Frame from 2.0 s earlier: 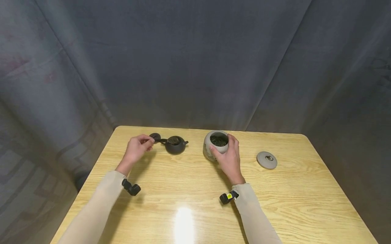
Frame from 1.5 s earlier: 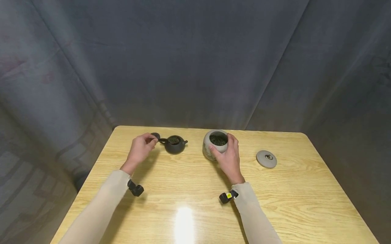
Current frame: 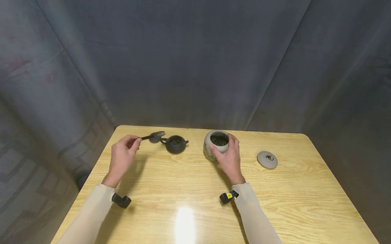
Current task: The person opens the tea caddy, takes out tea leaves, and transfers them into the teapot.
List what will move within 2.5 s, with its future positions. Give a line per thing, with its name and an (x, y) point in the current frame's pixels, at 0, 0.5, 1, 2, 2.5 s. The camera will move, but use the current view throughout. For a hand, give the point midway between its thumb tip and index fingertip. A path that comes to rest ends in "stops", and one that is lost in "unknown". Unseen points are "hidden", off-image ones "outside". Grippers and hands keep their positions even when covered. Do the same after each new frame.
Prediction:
dark long-handled tea scoop: (148, 137) (124, 150) (127, 160) (130, 162) (131, 161)
left hand: (140, 140) (122, 154) (120, 170) (120, 171) (129, 150)
right hand: (222, 140) (222, 140) (222, 140) (223, 139) (190, 145)

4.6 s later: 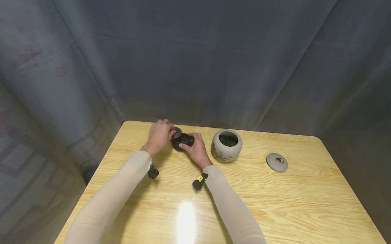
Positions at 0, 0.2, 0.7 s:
small dark teapot lid: (176, 133) (181, 135) (185, 138)
left hand: (176, 132) (181, 134) (184, 136)

